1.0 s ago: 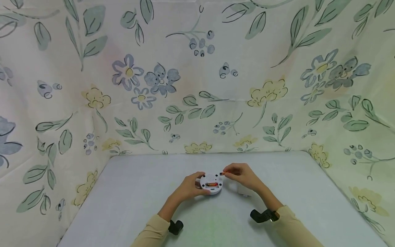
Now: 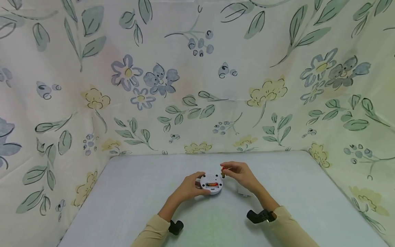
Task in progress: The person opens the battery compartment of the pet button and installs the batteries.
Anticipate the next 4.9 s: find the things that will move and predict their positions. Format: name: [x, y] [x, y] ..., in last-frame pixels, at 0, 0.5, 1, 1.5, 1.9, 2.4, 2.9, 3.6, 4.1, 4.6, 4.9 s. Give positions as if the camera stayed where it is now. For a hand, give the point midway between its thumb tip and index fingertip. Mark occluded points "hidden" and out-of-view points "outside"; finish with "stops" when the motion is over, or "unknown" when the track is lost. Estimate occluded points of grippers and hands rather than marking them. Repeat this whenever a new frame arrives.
orange and black battery: [223, 172] [219, 175] [215, 179] [211, 181] [209, 183] hidden hidden [211, 185] stops
right hand: [222, 170] [219, 173] [213, 176] [209, 180] [206, 183] [205, 186] [205, 186] [210, 189] [208, 192] [211, 194] [212, 194]

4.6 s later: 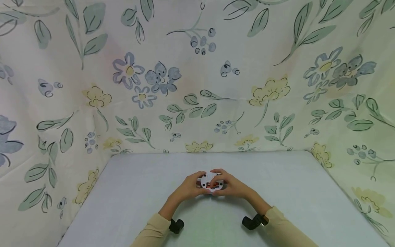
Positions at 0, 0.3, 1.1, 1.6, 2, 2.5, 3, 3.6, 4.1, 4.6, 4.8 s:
white battery cover: [245, 192] [245, 192] [245, 192] [245, 192] [245, 192] [245, 192] [245, 192] [246, 191] [244, 187] [242, 183] [240, 182]
right hand: [212, 193] [213, 193] [222, 183] [232, 180] [238, 182] [244, 186] [247, 192] [248, 193] [246, 189] [244, 186] [242, 184]

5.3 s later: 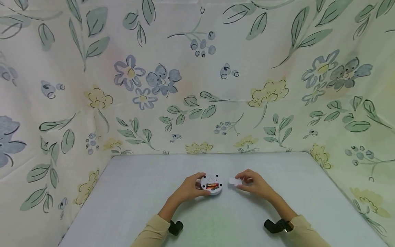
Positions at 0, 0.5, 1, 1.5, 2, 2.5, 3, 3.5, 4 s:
white battery cover: [235, 182] [231, 181] [228, 181] [226, 181] [223, 180] [217, 182] [214, 183] stops
right hand: [236, 184] [232, 183] [229, 184] [226, 184] [224, 183] [219, 183] [216, 186] [215, 188] [214, 189]

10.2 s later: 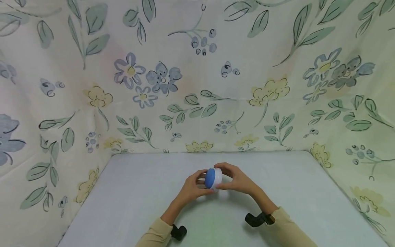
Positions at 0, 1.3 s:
right hand: [215, 178] [218, 186]

